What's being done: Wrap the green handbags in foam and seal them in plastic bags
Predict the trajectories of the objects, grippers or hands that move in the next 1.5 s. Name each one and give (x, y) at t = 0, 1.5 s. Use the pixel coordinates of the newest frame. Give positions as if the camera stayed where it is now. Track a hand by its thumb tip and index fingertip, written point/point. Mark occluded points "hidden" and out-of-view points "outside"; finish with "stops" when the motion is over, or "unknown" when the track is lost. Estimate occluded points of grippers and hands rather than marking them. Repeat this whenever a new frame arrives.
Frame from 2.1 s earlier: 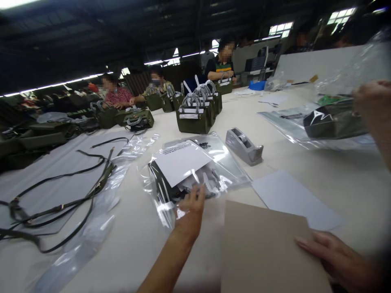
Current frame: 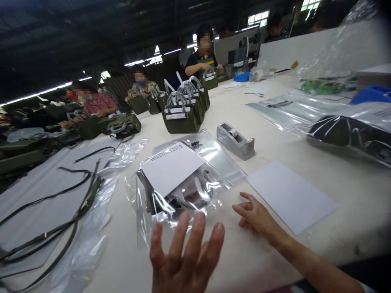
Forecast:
green handbag in clear plastic bag: (174, 183) (183, 273)
left hand: (204, 234)/(213, 223) (116, 158)/(116, 168)
right hand: (235, 204)/(241, 194) (194, 149)/(205, 156)

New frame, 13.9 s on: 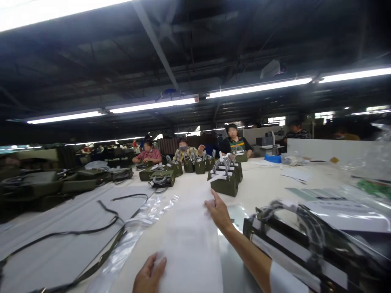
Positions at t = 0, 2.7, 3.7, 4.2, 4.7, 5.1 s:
green handbag with wrapped handles: (302, 252) outside outside outside stops
white foam sheet: (191, 240) outside outside (165, 242) (151, 224) (126, 220)
left hand: (165, 256)/(163, 253) outside outside unknown
right hand: (206, 202)/(209, 188) (202, 230)/(210, 239) (126, 266)/(137, 263) (190, 212)/(190, 215) (161, 203)/(161, 201) (140, 214)/(132, 206)

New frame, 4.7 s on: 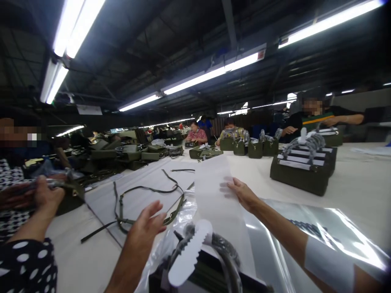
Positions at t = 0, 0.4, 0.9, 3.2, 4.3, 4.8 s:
green handbag with wrapped handles: (205, 275) (205, 275) (205, 275) outside outside outside
white foam sheet: (219, 203) (208, 200) (205, 207) outside hidden hidden
left hand: (161, 216)/(157, 206) (207, 179)/(174, 166) (203, 192)/(197, 183) outside unknown
right hand: (227, 183)/(225, 181) (217, 195)/(205, 183) (216, 207)/(209, 200) (224, 220)/(216, 203) (346, 259)/(337, 251) unknown

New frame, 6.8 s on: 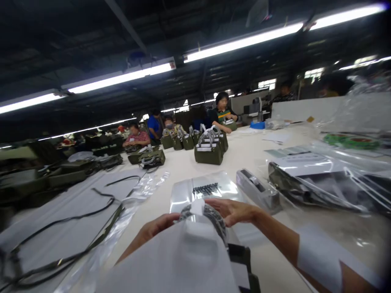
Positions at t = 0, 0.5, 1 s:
green handbag with wrapped handles: (214, 260) outside outside
white foam sheet: (177, 262) outside outside
left hand: (176, 230)/(180, 218) outside/(149, 269) outside/(140, 269)
right hand: (229, 227)/(204, 206) (188, 271)/(169, 241) (172, 247)/(172, 242)

